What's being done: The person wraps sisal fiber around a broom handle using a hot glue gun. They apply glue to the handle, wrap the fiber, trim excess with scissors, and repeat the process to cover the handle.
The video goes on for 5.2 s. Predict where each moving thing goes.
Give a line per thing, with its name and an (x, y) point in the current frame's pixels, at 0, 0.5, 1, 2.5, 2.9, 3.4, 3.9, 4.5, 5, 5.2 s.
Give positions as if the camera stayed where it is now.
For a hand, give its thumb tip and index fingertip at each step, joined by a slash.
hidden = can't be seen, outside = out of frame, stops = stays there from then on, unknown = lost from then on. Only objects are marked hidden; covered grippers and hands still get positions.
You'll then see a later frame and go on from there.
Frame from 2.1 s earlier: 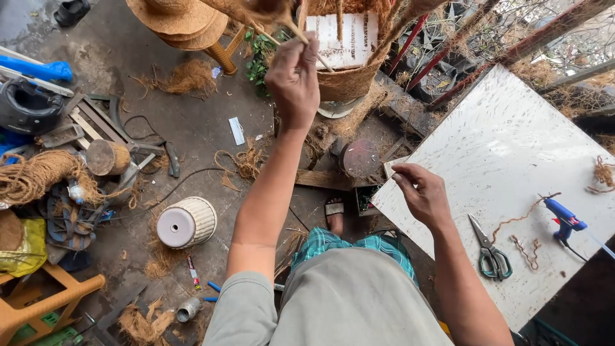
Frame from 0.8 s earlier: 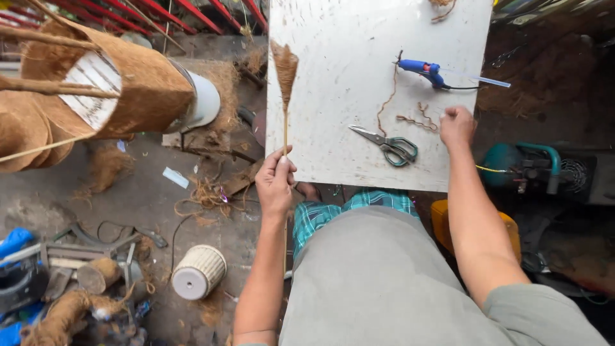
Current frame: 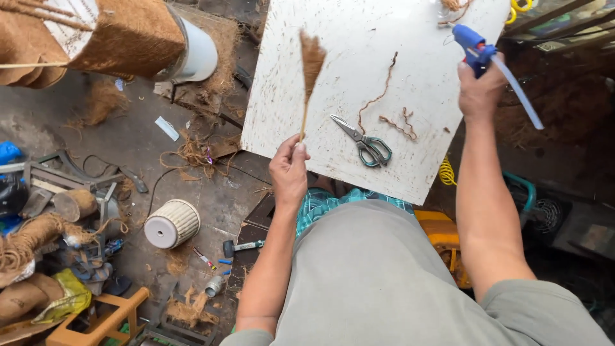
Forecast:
wooden stick with brown fiber cone: (307, 101) (351, 95) (343, 103) (340, 104) stops
blue hot glue gun: (475, 49) (408, 127) (381, 134) (375, 137) (375, 137) (373, 138) (372, 139) (372, 141) (378, 137) (381, 137)
left hand: (302, 146)/(303, 135) (329, 136)/(330, 129) (324, 145)/(322, 138) (322, 146)/(324, 141) (322, 147)/(325, 141) (323, 147)/(328, 143) (322, 150)/(328, 146) (330, 151)/(330, 150) stops
right hand: (464, 63)/(476, 60) (402, 135)/(413, 117) (390, 137)/(399, 118) (387, 139)/(396, 118) (388, 139)/(397, 118) (383, 140)/(392, 120) (380, 142)/(388, 122) (378, 147)/(388, 126) (382, 141)/(390, 122) (381, 142)/(391, 121)

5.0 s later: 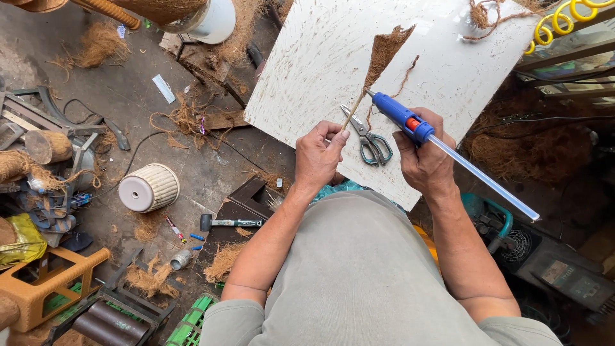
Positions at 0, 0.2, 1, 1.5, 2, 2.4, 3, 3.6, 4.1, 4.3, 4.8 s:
wooden stick with brown fiber cone: (364, 89) (362, 90) (330, 96) (348, 83) (334, 78) (313, 83) (277, 74) (252, 72) (260, 70) (261, 69) (265, 79)
blue hot glue gun: (404, 118) (406, 119) (451, 75) stops
long piece of brown twine: (405, 80) (405, 80) (405, 80) (405, 80) (405, 80) (385, 85) (282, 99) (140, 117) (153, 113) (150, 113) (152, 119)
left hand: (345, 132)/(344, 131) (343, 130)/(344, 131) (319, 139)/(322, 139) (332, 123)/(336, 123) (324, 116)/(322, 112) (304, 119)/(304, 115) (271, 108)/(274, 105) (245, 109)/(234, 85) (256, 111)/(253, 83) (257, 111)/(253, 82) (260, 110)/(256, 76)
right hand: (399, 129)/(412, 112) (398, 130)/(413, 111) (446, 90)/(462, 68) (463, 124)/(468, 117) (400, 71)/(415, 74) (395, 68)/(396, 68) (347, 92)/(350, 90) (291, 83)/(294, 81) (292, 80)/(297, 82) (291, 79)/(295, 81) (290, 88)/(295, 89)

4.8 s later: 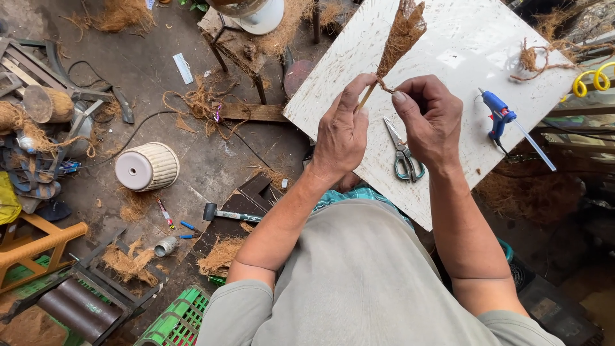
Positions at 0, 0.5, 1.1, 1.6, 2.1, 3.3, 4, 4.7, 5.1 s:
wooden stick with brown fiber cone: (379, 77) (377, 79) (380, 87) (385, 90) (394, 89) (401, 91) (399, 99) (406, 95) (409, 93)
long piece of brown twine: (394, 93) (391, 96) (390, 100) (395, 101) (401, 105) (417, 100) stops
left hand: (360, 106)/(373, 72) (356, 103)/(368, 75) (365, 110)/(374, 81) (370, 111)/(381, 81) (379, 112)/(389, 83) (393, 96)/(391, 90) (384, 100)/(394, 93) (397, 124)/(386, 101) (398, 110)/(397, 91)
right hand: (397, 90)/(398, 93) (393, 96)/(394, 92) (392, 103)/(393, 87) (395, 102)/(396, 84) (403, 109)/(407, 78) (417, 96)/(419, 98) (416, 101)/(411, 97) (420, 102)/(415, 93) (420, 101)/(416, 89)

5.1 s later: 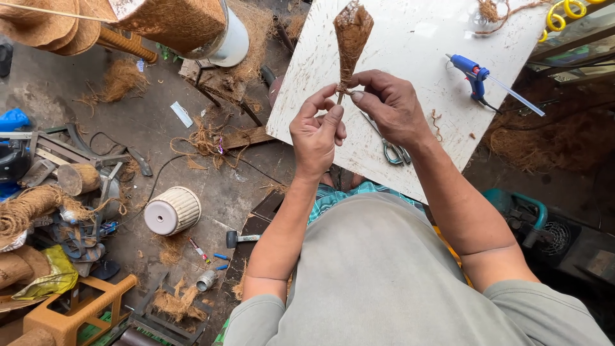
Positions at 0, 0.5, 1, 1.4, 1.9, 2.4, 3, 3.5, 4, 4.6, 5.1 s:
wooden stick with brown fiber cone: (343, 86) (346, 88) (350, 87) (359, 86) (344, 81) (354, 85) (270, 85) (305, 87) (345, 78) (322, 87) (325, 89)
long piece of brown twine: (348, 92) (350, 92) (352, 92) (360, 90) (359, 89) (351, 86) (379, 102) (379, 102) (379, 102) (366, 108) (269, 112)
left hand: (338, 105)/(333, 88) (337, 104)/(343, 93) (340, 105)/(348, 94) (349, 101)/(347, 87) (340, 99)/(333, 86) (350, 108)/(350, 98) (276, 106)/(272, 98) (306, 106)/(305, 97) (344, 98)/(341, 88) (321, 105)/(320, 97) (323, 107)/(315, 99)
right hand: (353, 92)/(348, 81) (355, 92)/(354, 82) (350, 91)/(345, 74) (363, 91)/(364, 85) (368, 101)/(366, 99) (366, 91)/(360, 85) (403, 115)/(412, 133) (420, 141)/(437, 153) (435, 147)/(449, 159) (375, 110)/(373, 113) (349, 100)/(351, 102)

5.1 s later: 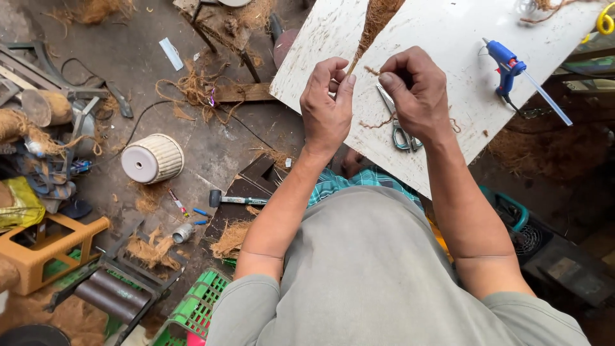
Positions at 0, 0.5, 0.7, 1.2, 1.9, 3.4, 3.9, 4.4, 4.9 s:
wooden stick with brown fiber cone: (358, 55) (369, 55) (366, 58) (365, 62) (384, 74) (387, 96) (415, 76) (425, 79) (418, 82)
long piece of brown twine: (386, 86) (354, 75) (357, 72) (404, 80) (489, 119) (571, 145) outside outside outside
left hand: (351, 76)/(344, 64) (354, 81)/(363, 61) (354, 82)/(356, 63) (354, 85)/(355, 56) (371, 95)/(381, 73) (378, 93)/(382, 108) (387, 115)/(383, 112) (392, 117)/(397, 128) (392, 116)/(386, 123)
right hand: (383, 74)/(385, 76) (384, 59)/(388, 69) (381, 59)/(385, 69) (375, 73)/(378, 74) (388, 79)/(384, 64) (393, 98)/(403, 104) (417, 79)/(427, 77) (421, 84)/(414, 68) (411, 101)/(407, 71)

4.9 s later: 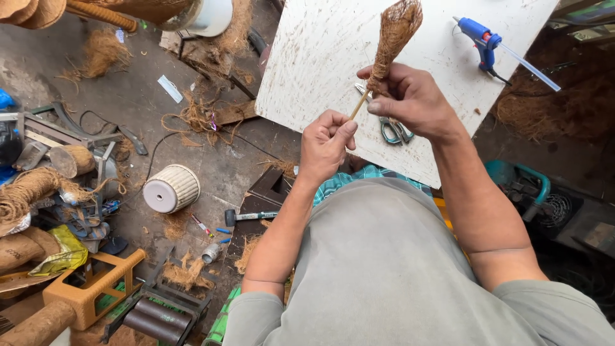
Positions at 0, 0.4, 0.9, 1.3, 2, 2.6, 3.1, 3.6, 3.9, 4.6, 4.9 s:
wooden stick with brown fiber cone: (371, 86) (356, 90) (332, 108) (299, 118) (268, 131) (257, 139) (258, 130) (267, 123) (264, 126) (270, 125) (264, 126)
long piece of brown twine: (375, 94) (357, 118) (339, 138) (301, 143) (269, 150) (258, 153) (265, 138) (273, 124) (267, 127) (276, 125) (268, 126)
left hand: (353, 122)/(351, 130) (338, 124)/(341, 136) (314, 135)/(325, 145) (281, 146)/(282, 154) (256, 160)/(259, 165) (244, 164)/(246, 169) (243, 159)/(242, 163) (252, 153)/(250, 153) (248, 153)/(254, 161) (256, 153)/(256, 154) (247, 153)/(254, 161)
right hand: (367, 106)/(359, 76) (358, 99)/(363, 98) (319, 111)/(327, 108) (288, 123)/(294, 113) (257, 138)/(262, 124) (247, 148)/(252, 136) (249, 137)/(260, 131) (257, 127)/(266, 121) (252, 133)/(258, 125) (258, 128)/(267, 121) (250, 139)/(255, 129)

